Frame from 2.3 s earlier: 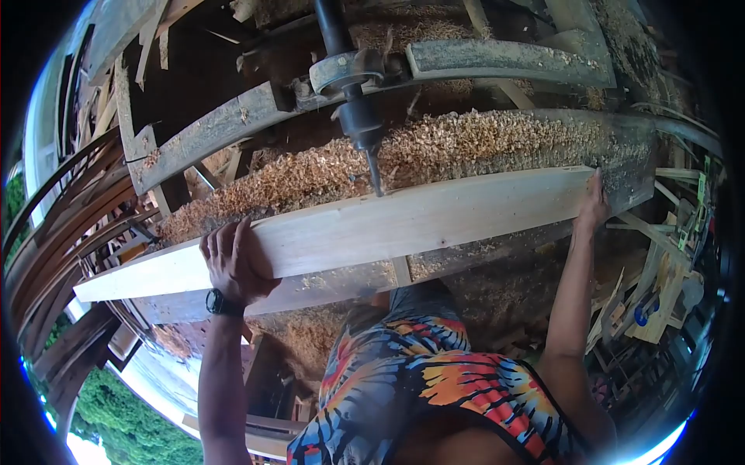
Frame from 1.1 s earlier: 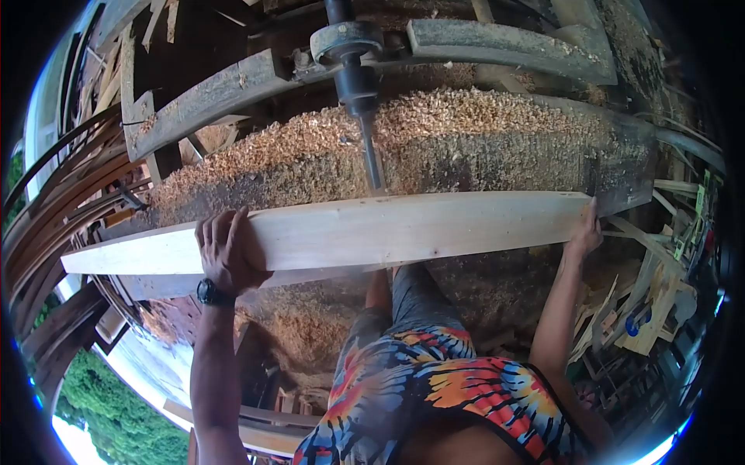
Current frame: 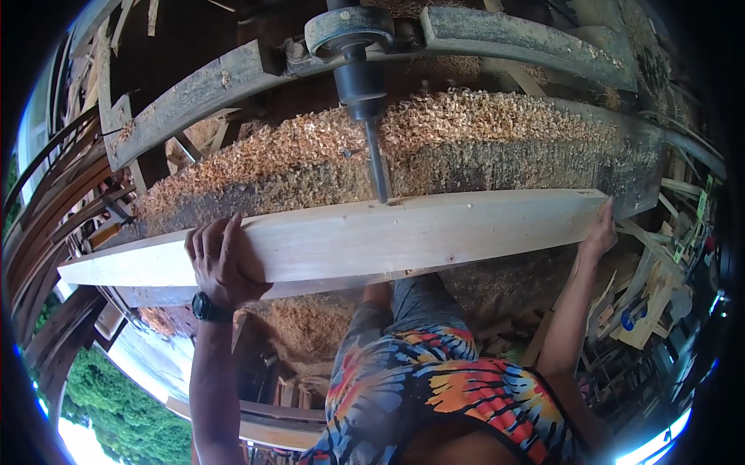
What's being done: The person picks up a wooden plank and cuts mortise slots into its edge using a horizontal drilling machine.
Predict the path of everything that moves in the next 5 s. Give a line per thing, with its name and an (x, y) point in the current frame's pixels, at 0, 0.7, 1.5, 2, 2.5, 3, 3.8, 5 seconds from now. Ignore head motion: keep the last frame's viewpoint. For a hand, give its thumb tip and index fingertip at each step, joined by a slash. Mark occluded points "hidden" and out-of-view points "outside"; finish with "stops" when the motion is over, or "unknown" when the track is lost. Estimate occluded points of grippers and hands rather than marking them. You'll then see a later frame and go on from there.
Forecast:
long pale wooden plank: (335, 241) (337, 239) (334, 230) (330, 221) (328, 207) (326, 195) (337, 243) (335, 236)
left hand: (264, 266)/(240, 212) (260, 270)/(237, 211) (263, 262)/(235, 204) (259, 254)/(230, 195) (253, 250)/(223, 187) (254, 242)/(223, 186) (266, 272)/(243, 217) (264, 266)/(240, 207)
right hand: (612, 199)/(604, 197) (611, 196)/(603, 195) (613, 186)/(604, 185) (615, 172)/(605, 172) (617, 155)/(608, 154) (613, 141)/(607, 144) (612, 201)/(603, 201) (615, 188)/(608, 187)

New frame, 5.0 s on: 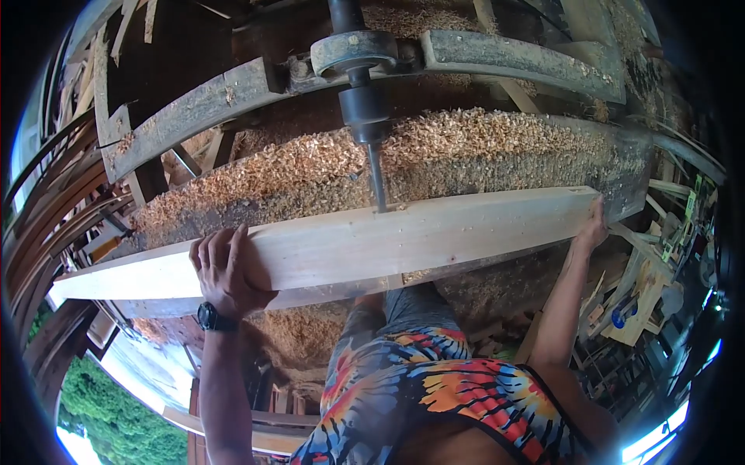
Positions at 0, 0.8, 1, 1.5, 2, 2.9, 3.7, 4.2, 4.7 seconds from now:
long pale wooden plank: (335, 249) (330, 219) (331, 215) (342, 243) (343, 240) (326, 220) (325, 231) (334, 257) (328, 220)
left hand: (267, 278)/(246, 223) (255, 259)/(232, 197) (257, 260)/(233, 199) (272, 274)/(247, 221) (275, 271)/(248, 219) (256, 260)/(228, 200) (253, 263)/(229, 205) (263, 280)/(241, 229) (254, 261)/(229, 199)
right hand: (601, 195)/(594, 194) (604, 156)/(599, 157) (603, 157)/(597, 157) (601, 192)/(596, 190) (602, 187)/(596, 181) (601, 163)/(595, 163) (601, 170)/(595, 169) (597, 205)/(591, 203) (601, 161)/(596, 161)

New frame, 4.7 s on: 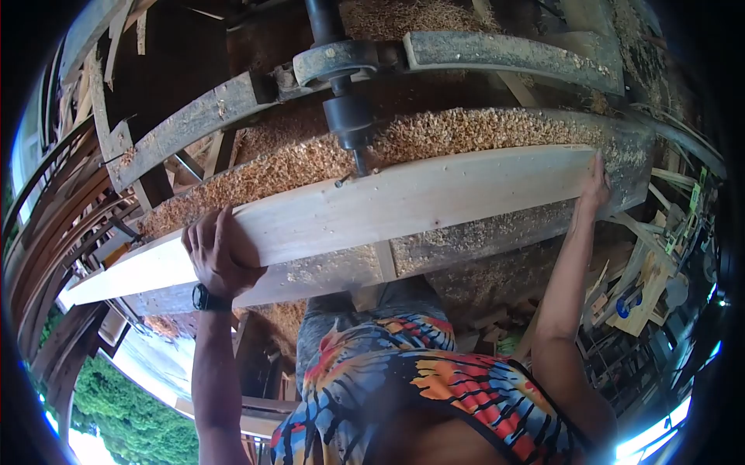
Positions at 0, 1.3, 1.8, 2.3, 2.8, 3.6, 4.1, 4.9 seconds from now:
long pale wooden plank: (321, 219) (320, 239) (316, 232) (314, 235) (306, 218) (278, 229) (288, 225) (277, 228)
left hand: (256, 258)/(229, 205) (257, 271)/(234, 224) (252, 265)/(227, 216) (249, 268)/(225, 216) (243, 262)/(216, 206) (192, 270)/(163, 231) (200, 269)/(171, 233) (191, 271)/(163, 242)
right hand: (598, 153)/(593, 153) (595, 184)/(587, 185) (598, 176)/(589, 176) (598, 179)/(591, 179) (589, 151)/(588, 160) (573, 138)/(590, 159) (583, 129)/(600, 150) (576, 136)/(591, 163)

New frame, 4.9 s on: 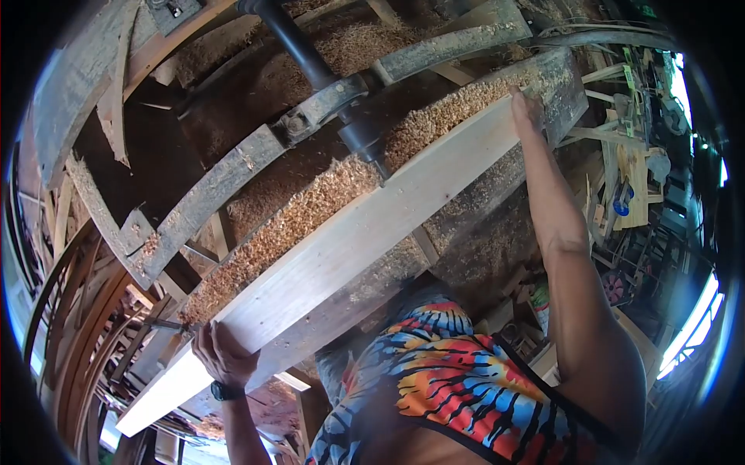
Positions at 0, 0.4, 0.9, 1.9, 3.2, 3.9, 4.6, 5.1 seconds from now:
long pale wooden plank: (328, 256) (333, 253) (337, 251) (336, 250) (358, 282) (395, 252) (412, 245) (409, 245)
left hand: (250, 341)/(215, 319) (254, 337)/(229, 312) (265, 336)/(237, 311) (262, 337)/(237, 309) (277, 357)/(253, 329) (313, 330)/(281, 301) (328, 309)/(307, 282) (329, 312)/(306, 282)
right hand: (512, 85)/(533, 100) (512, 84)/(528, 94) (513, 75)/(532, 87) (514, 78)/(533, 85) (529, 131)/(547, 139) (563, 90)/(574, 102) (498, 194)/(495, 146) (498, 191)/(494, 149)

